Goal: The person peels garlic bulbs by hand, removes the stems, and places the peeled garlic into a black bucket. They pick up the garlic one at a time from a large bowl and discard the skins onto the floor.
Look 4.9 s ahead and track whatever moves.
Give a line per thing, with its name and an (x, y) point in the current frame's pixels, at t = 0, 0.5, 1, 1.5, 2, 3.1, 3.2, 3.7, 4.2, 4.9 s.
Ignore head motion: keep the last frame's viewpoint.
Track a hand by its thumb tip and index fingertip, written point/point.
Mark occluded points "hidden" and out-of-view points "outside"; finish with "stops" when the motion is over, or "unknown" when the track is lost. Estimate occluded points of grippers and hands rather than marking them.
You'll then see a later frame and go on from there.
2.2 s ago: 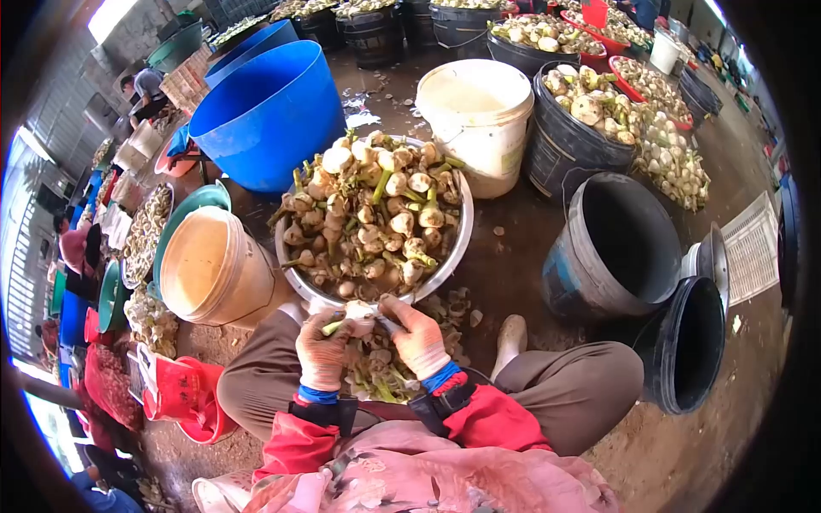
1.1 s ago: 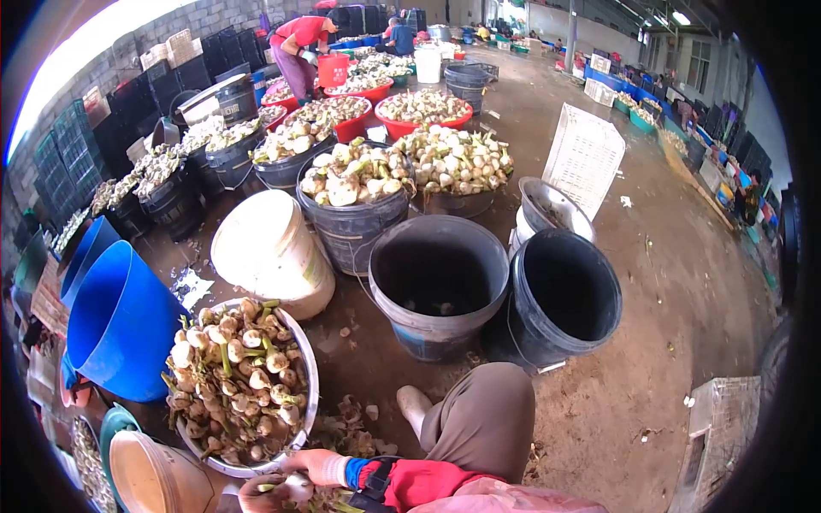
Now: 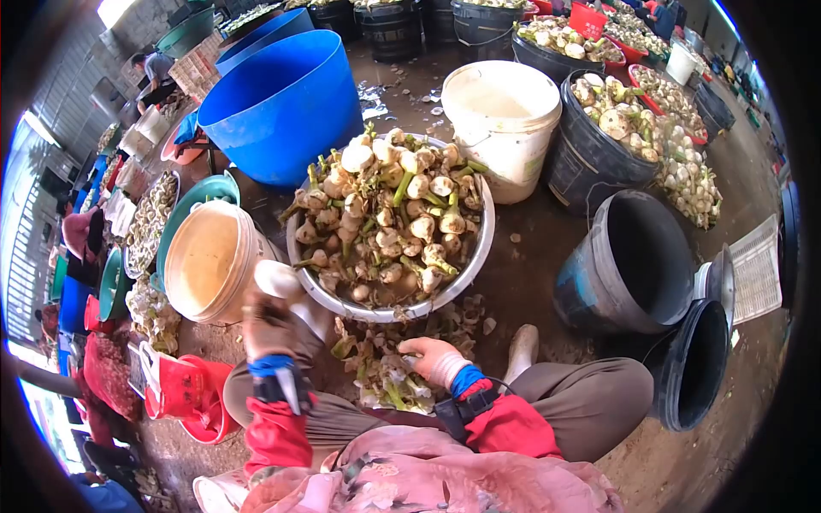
small knife: hidden (412, 349) (411, 342) (411, 335) (410, 327) (426, 321) (427, 321) (430, 319) (439, 328) hidden
garlic bulb: hidden hidden hidden hidden (412, 313) (409, 324) (400, 319) (407, 325) (423, 315) (349, 318)
left hand: (249, 292)/(255, 289) (402, 308)/(381, 283) (420, 335)/(418, 330) (377, 277)/(372, 273) (421, 315)/(418, 303) (406, 323)/(410, 311) (379, 312)/(395, 307) (408, 337)/(398, 302) (422, 338)/(421, 330) (328, 316)/(344, 315)
right hand: (415, 361)/(402, 347) (414, 349)/(406, 338) (411, 367)/(405, 361) (409, 367)/(401, 359) (407, 326)/(411, 308) (427, 328)/(423, 308) (425, 327)/(421, 307) (424, 321)/(421, 307) (434, 334)/(430, 307) (448, 368)/(431, 353)

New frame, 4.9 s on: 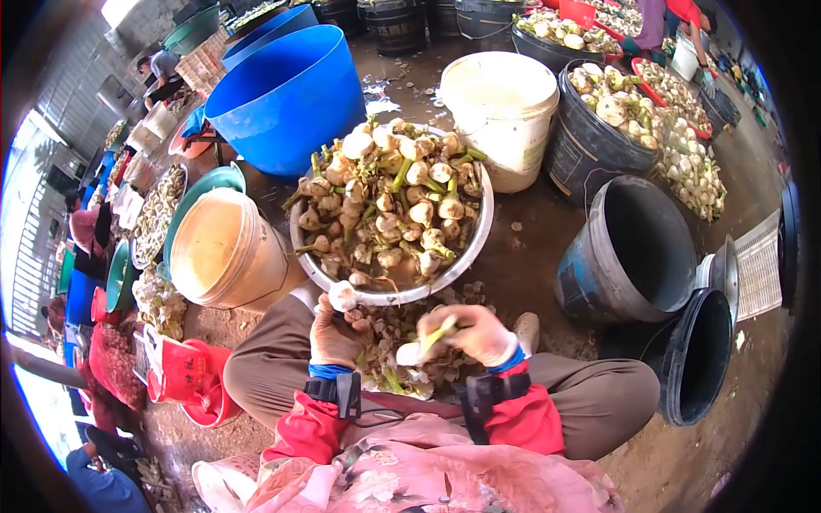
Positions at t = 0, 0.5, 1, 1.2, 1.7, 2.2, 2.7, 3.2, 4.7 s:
small knife: hidden hidden hidden hidden (438, 295) (411, 317) (424, 308) (418, 309) (405, 335)
garlic bulb: (343, 296) (384, 304) (534, 50) hidden hidden hidden hidden hidden hidden
garlic bulb: hidden hidden hidden hidden (421, 279) (402, 320) (409, 310) (405, 309) (357, 302)
left hand: (322, 294)/(338, 294) (361, 294)/(376, 294) (489, 104)/(489, 106) (446, 239)/(461, 229) (424, 281)/(426, 268) (420, 336)/(409, 306) (421, 315)/(413, 295) (414, 322)/(401, 291) (328, 300)/(343, 284)
right hand: (438, 347)/(421, 331) (411, 344)/(407, 330) (410, 334)/(407, 323) (417, 325)/(409, 310) (434, 292)/(436, 280) (408, 313)/(409, 299) (423, 309)/(420, 288) (413, 311)/(406, 298) (406, 339)/(404, 311)

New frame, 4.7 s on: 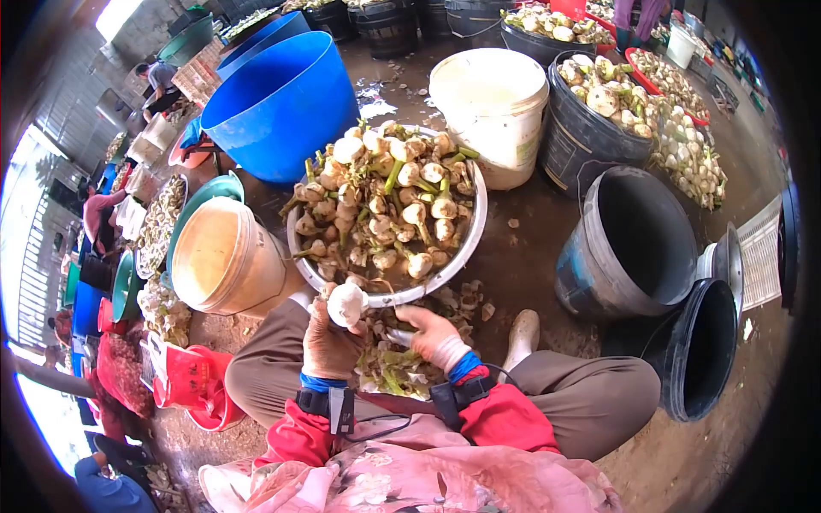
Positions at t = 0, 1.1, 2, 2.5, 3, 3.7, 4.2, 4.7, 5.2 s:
small knife: (399, 336) (401, 330) (410, 319) (413, 314) (416, 309) (425, 308) (432, 307) hidden hidden
garlic bulb: hidden hidden (405, 323) (407, 317) (404, 318) (396, 305) (421, 332) (381, 298) (245, 249)
left hand: (317, 302)/(333, 287) (443, 235)/(437, 220) (422, 341)/(416, 297) (421, 334)/(415, 303) (391, 316)/(405, 298) (377, 290)/(404, 301) (411, 316)/(410, 311) (356, 284)/(370, 284) (230, 267)/(245, 259)
right hand: (400, 339)/(398, 311) (407, 333)/(403, 324) (408, 319)/(407, 304) (419, 321)/(415, 306) (415, 313)/(412, 297) (428, 308)/(426, 286) (418, 305)/(417, 288) (471, 317)/(447, 288) (411, 360)/(404, 349)

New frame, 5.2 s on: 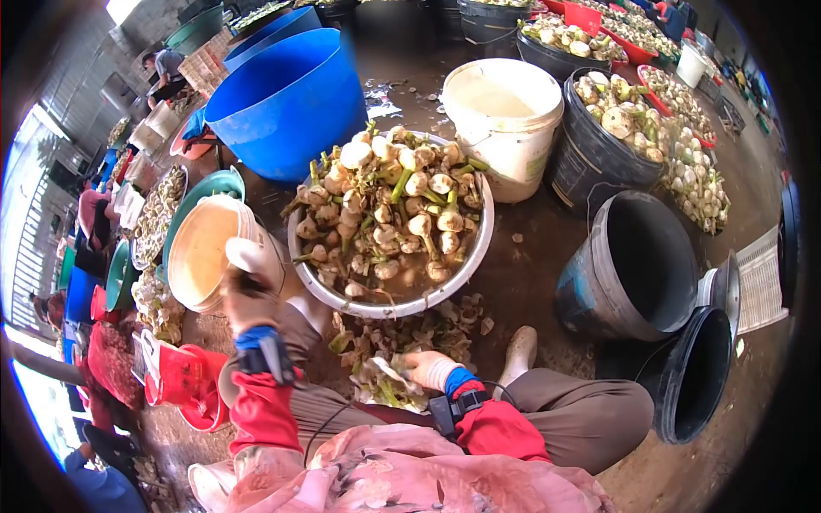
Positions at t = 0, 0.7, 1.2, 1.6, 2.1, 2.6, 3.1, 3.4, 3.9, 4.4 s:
small knife: hidden (413, 340) (422, 316) (419, 331) (417, 323) (430, 329) (413, 330) (410, 330) (405, 331) (429, 313)
garlic bulb: hidden hidden (401, 323) (405, 343) (398, 330) (387, 323) (388, 313) (393, 343) (378, 337) (380, 338)
left hand: (229, 272)/(244, 264) (387, 268)/(387, 270) (401, 328)/(407, 308) (416, 358)/(408, 327) (390, 328)/(395, 309) (370, 303)/(402, 319) (409, 326)/(385, 296) (378, 328)/(393, 321) (375, 327)/(372, 319) (367, 342)/(379, 327)
right hand: (409, 374)/(401, 361) (412, 339)/(411, 330) (420, 317)/(419, 300) (414, 335)/(410, 312) (418, 329)/(416, 308) (423, 335)/(420, 308) (405, 332)/(403, 314) (454, 313)/(454, 305) (405, 337)/(406, 309) (426, 324)/(430, 301)

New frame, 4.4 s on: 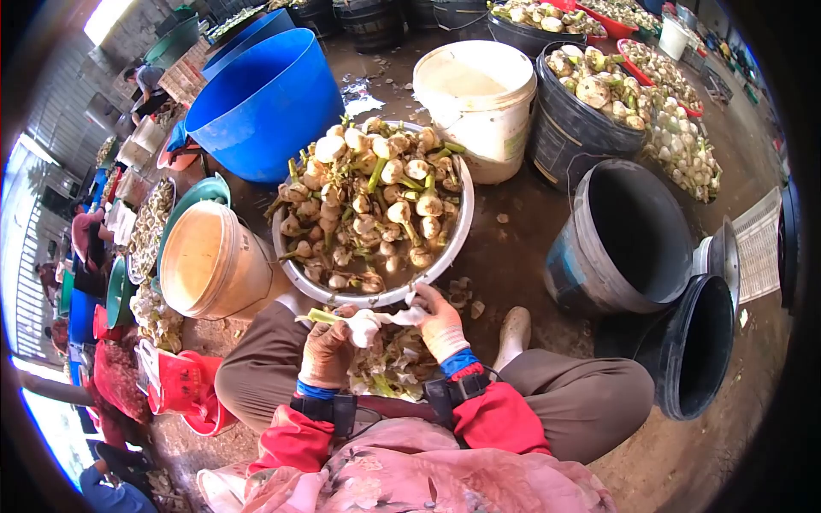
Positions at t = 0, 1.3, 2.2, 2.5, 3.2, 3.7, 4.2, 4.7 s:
small knife: (412, 299) hidden (403, 301) (406, 306) (414, 315) (403, 315) (393, 315) (384, 315)
garlic bulb: (362, 327) (180, 249) hidden hidden hidden hidden hidden hidden
garlic bulb: hidden hidden (380, 292) (393, 311) (378, 309) (370, 312) (352, 332) (337, 322)
left hand: (344, 330)/(358, 315) (187, 260)/(212, 236) (390, 299)/(384, 282) (402, 319)/(394, 295) (361, 308)/(376, 289) (352, 293)/(368, 286) (319, 287)/(363, 295) (339, 317)/(341, 312)
right hand: (410, 311)/(412, 287) (407, 332)/(401, 319) (400, 299)/(405, 279) (405, 306)/(408, 284) (409, 318)/(401, 286) (392, 326)/(384, 300) (376, 348)/(364, 335) (397, 333)/(390, 323)

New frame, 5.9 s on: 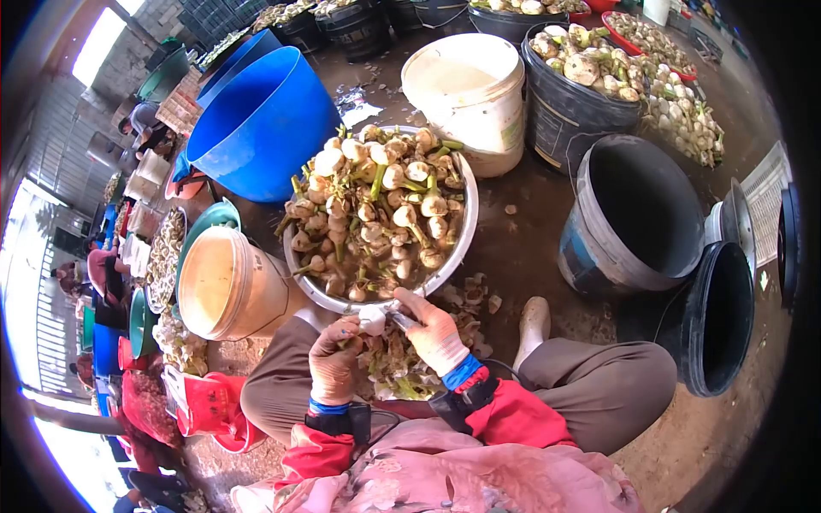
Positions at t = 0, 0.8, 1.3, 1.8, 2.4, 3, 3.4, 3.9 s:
small knife: (402, 318) (426, 302) (428, 298) (422, 313) (408, 325) (414, 313) stops
garlic bulb: (371, 319) (399, 327) hidden hidden hidden hidden hidden hidden
garlic bulb: hidden hidden hidden (366, 247) (394, 334) (390, 320) (397, 324) (392, 336)
left hand: (363, 343)/(353, 332) (390, 321)/(390, 310) (379, 173)/(371, 165) (374, 249)/(368, 235) (411, 341)/(394, 311) (371, 314)/(378, 302) (421, 332)/(389, 297) (396, 322)/(411, 326)
right hand: (407, 324)/(399, 292) (425, 315)/(425, 300) (430, 313)/(429, 295) (418, 311)/(417, 301) (403, 325)/(399, 304) (411, 318)/(403, 294) stops

